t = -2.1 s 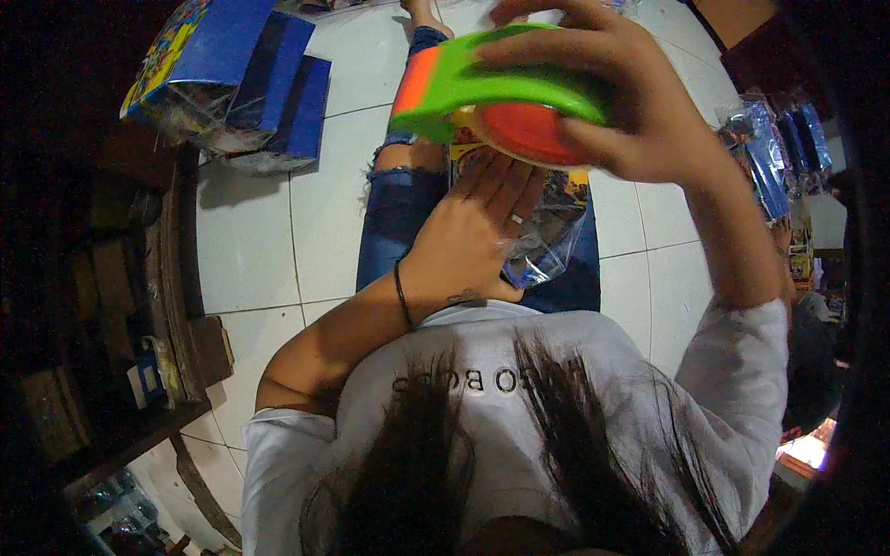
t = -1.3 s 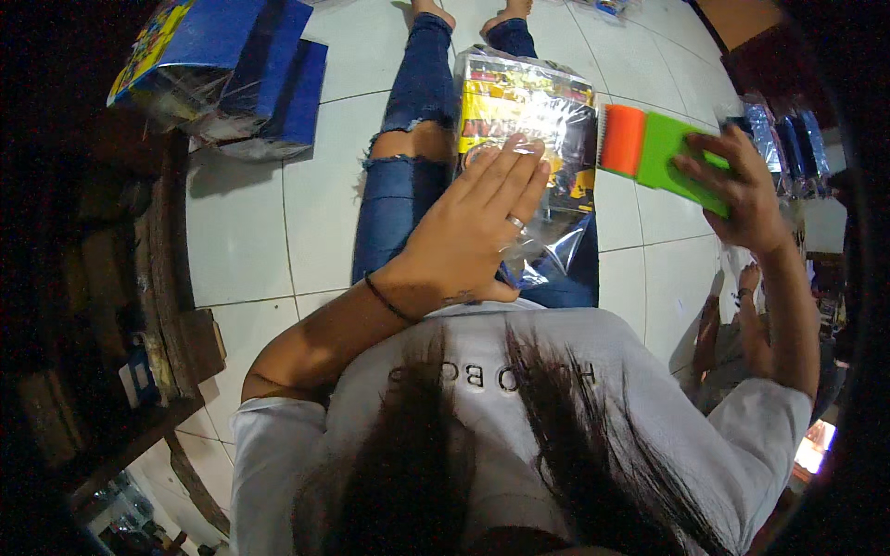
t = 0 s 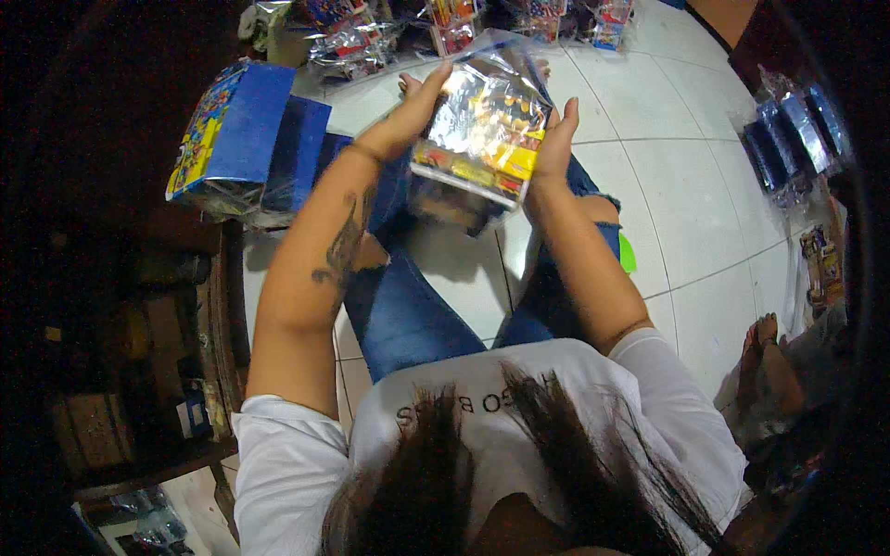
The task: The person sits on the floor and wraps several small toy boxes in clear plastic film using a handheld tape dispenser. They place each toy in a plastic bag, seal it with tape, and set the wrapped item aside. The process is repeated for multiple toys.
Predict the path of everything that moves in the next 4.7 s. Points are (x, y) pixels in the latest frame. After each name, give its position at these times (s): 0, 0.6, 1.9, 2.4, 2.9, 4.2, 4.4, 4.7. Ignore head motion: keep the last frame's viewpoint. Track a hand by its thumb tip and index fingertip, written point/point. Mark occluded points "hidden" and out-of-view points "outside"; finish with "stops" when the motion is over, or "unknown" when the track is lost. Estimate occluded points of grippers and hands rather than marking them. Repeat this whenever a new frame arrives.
green and orange tape dispenser: (626, 253) (626, 253) (626, 253) (626, 253) (613, 239) (640, 206) (644, 229) (608, 231)
yellow and blue Batman toy truck in clear plastic bag: (481, 132) (511, 210) (504, 228) (500, 230) (509, 228) (510, 225) (514, 232) (496, 231)
left hand: (442, 63)/(456, 80) (469, 196)/(438, 170) (523, 322)/(502, 200) (535, 300)/(529, 187) (524, 316)/(528, 228) (521, 310)/(528, 234) (513, 317)/(526, 246) (511, 335)/(518, 251)
right hand: (572, 99)/(520, 88) (494, 101)/(531, 66) (521, 311)/(525, 226) (489, 313)/(506, 218) (608, 256)/(624, 224) (707, 233)/(655, 199) (691, 256)/(650, 222) (622, 243)/(615, 232)

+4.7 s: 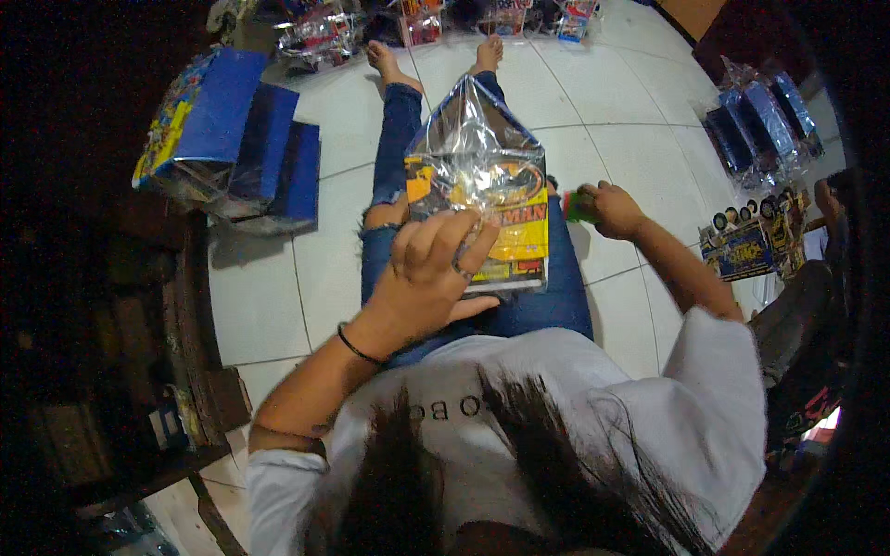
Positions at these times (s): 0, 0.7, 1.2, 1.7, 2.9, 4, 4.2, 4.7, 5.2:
green and orange tape dispenser: (578, 206) (609, 237) stops
yellow and blue Batman toy truck in clear plastic bag: (477, 195) (463, 187) (369, 137) (399, 214) (385, 226) stops
left hand: (497, 302)/(502, 211) (380, 98)/(382, 99) (490, 215)/(516, 177) (447, 264)/(419, 231) (364, 172)/(364, 172) (346, 212)/(337, 206) (363, 204)/(354, 196) (374, 184)/(375, 181) (362, 214)/(352, 205)
right hand: (591, 219)/(583, 208) (496, 124)/(469, 149) (439, 58)/(420, 80) (403, 160)/(376, 143) (386, 170)/(389, 159) (392, 176)/(391, 165) (390, 184)/(390, 171) (406, 185)/(389, 175) (408, 183)/(399, 174)

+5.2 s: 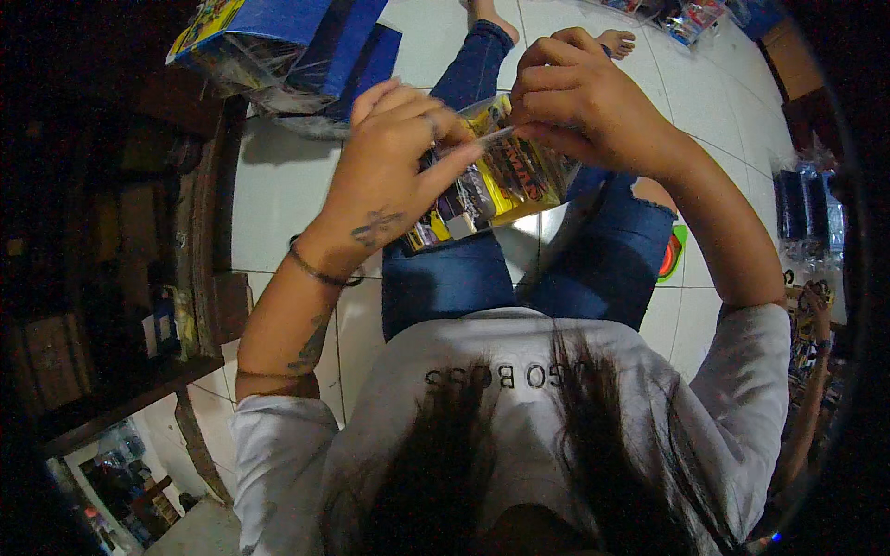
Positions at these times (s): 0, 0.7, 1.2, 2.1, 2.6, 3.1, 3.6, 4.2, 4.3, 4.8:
yellow and blue Batman toy truck in clear plastic bag: (489, 174) (494, 177) (498, 173) (509, 173) (490, 179) (494, 179) (506, 175) (494, 174) (506, 173) (481, 179)
left hand: (474, 152)/(463, 136) (498, 127)/(491, 117) (477, 154)/(470, 145) (502, 153)/(493, 141) (444, 185)/(434, 174) (512, 135)/(504, 122) (503, 158)/(497, 151) (466, 171)/(461, 157) (506, 166)/(500, 152) (497, 138)/(489, 138)
right hand: (530, 133)/(526, 119) (535, 142)/(526, 125) (548, 136)/(538, 121) (561, 135)/(555, 115) (542, 155)/(537, 141) (542, 138)/(535, 122) (564, 135)/(559, 117) (545, 154)/(541, 138) (545, 151)/(540, 134) (537, 156)/(517, 136)

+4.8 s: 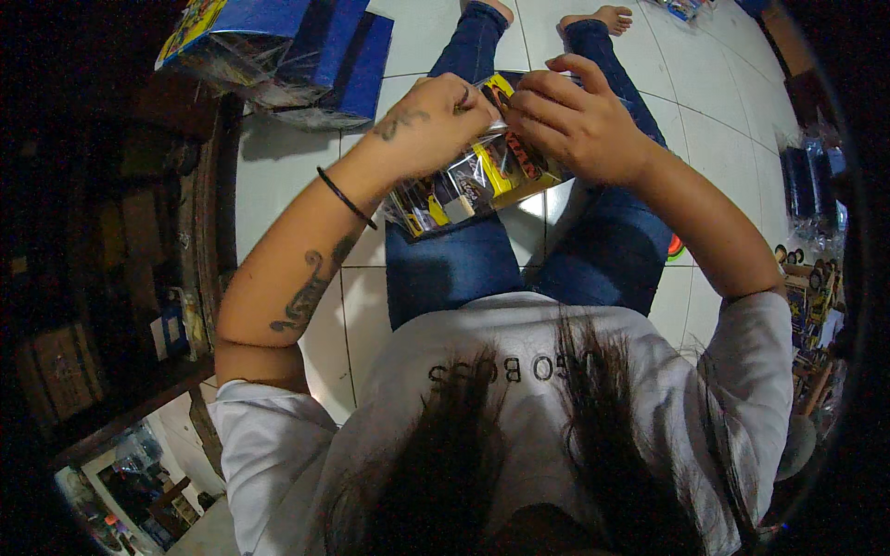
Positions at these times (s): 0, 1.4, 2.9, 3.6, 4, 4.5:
green and orange tape dispenser: (674, 246) (674, 246) (454, 114) (569, 263) (561, 275) (695, 213)
yellow and blue Batman toy truck in clear plastic bag: (480, 160) (487, 152) (513, 153) (515, 151) (514, 148) (504, 126)
left hand: (493, 118)/(485, 118) (460, 179)/(456, 167) (509, 222)/(507, 170) (506, 230)/(509, 190) (500, 210)/(496, 162) (497, 211)/(522, 176)
right hand: (536, 134)/(514, 114) (506, 197)/(484, 164) (464, 77)/(446, 59) (601, 294)/(592, 235) (567, 307)/(567, 262) (691, 233)/(710, 213)

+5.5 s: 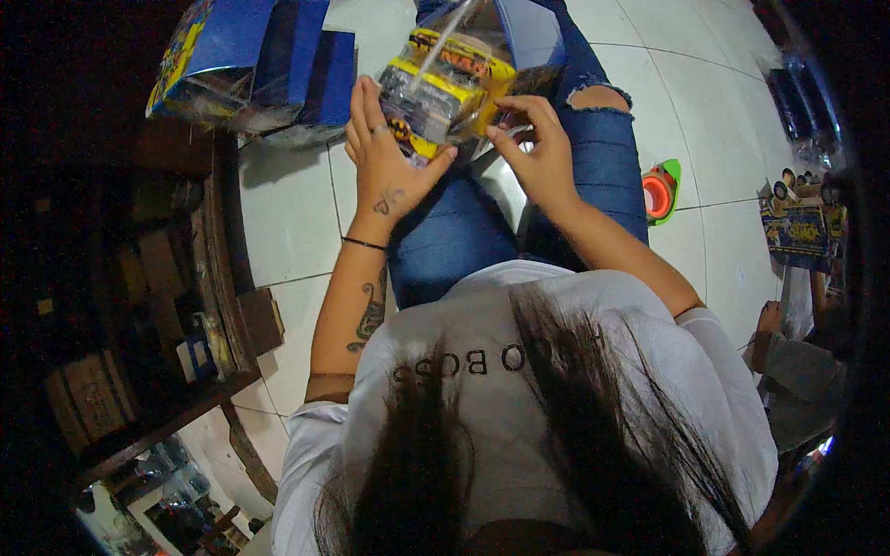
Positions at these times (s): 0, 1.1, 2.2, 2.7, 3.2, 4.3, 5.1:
yellow and blue Batman toy truck in clear plastic bag: (464, 81) (449, 60) (452, 65) stops
left hand: (450, 149)/(361, 77) (438, 112)/(343, 61) (436, 117)/(351, 62) (444, 118)/(351, 65) (446, 127)/(370, 56) (452, 138)/(391, 67) (440, 123)/(375, 54)
right hand: (489, 126)/(496, 101) (436, 80)/(449, 60) (455, 60)/(445, 87) (456, 78)/(463, 56) (479, 86)/(485, 74) (471, 112)/(466, 125) (468, 140)/(464, 149)

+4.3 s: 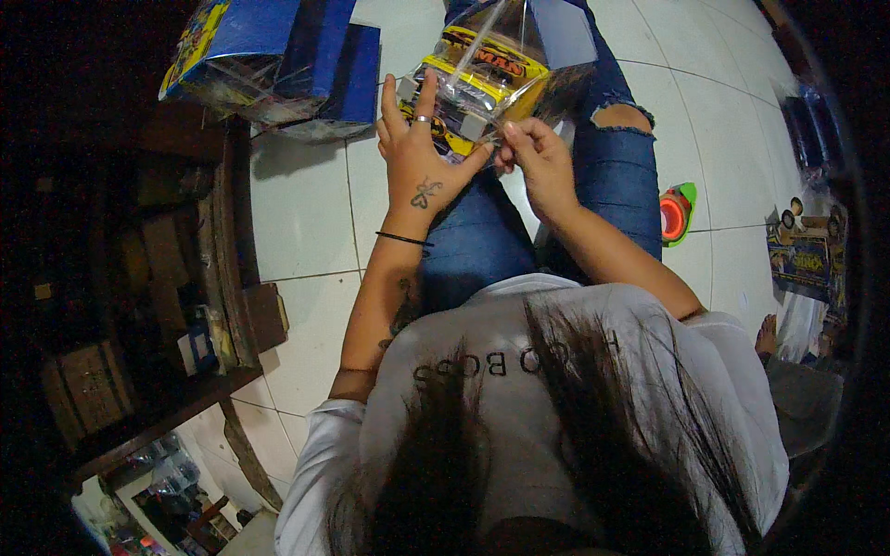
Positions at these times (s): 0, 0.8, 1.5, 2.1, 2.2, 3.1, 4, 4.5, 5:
green and orange tape dispenser: (676, 214) (676, 214) (676, 214) (676, 214) (676, 214) (676, 214) (676, 214) (678, 202) (709, 240)
yellow and blue Batman toy truck in clear plastic bag: (489, 81) (491, 76) (481, 77) (480, 94) (501, 58) (170, 3) outside stops
left hand: (484, 148)/(429, 70) (473, 132)/(412, 54) (467, 160)/(496, 117) (471, 146)/(362, 90) (474, 101)/(366, 15) (80, 101)/(118, 68) (405, 23)/(391, 8) (637, 9)/outside (706, 115)/(705, 58)
right hand: (506, 124)/(500, 136) (499, 151)/(493, 159) (539, 96)/(543, 92) (579, 78)/(549, 54) (593, 84)/(564, 54) outside (689, 238)/(714, 249) (654, 190)/(665, 204) (697, 242)/(698, 246)

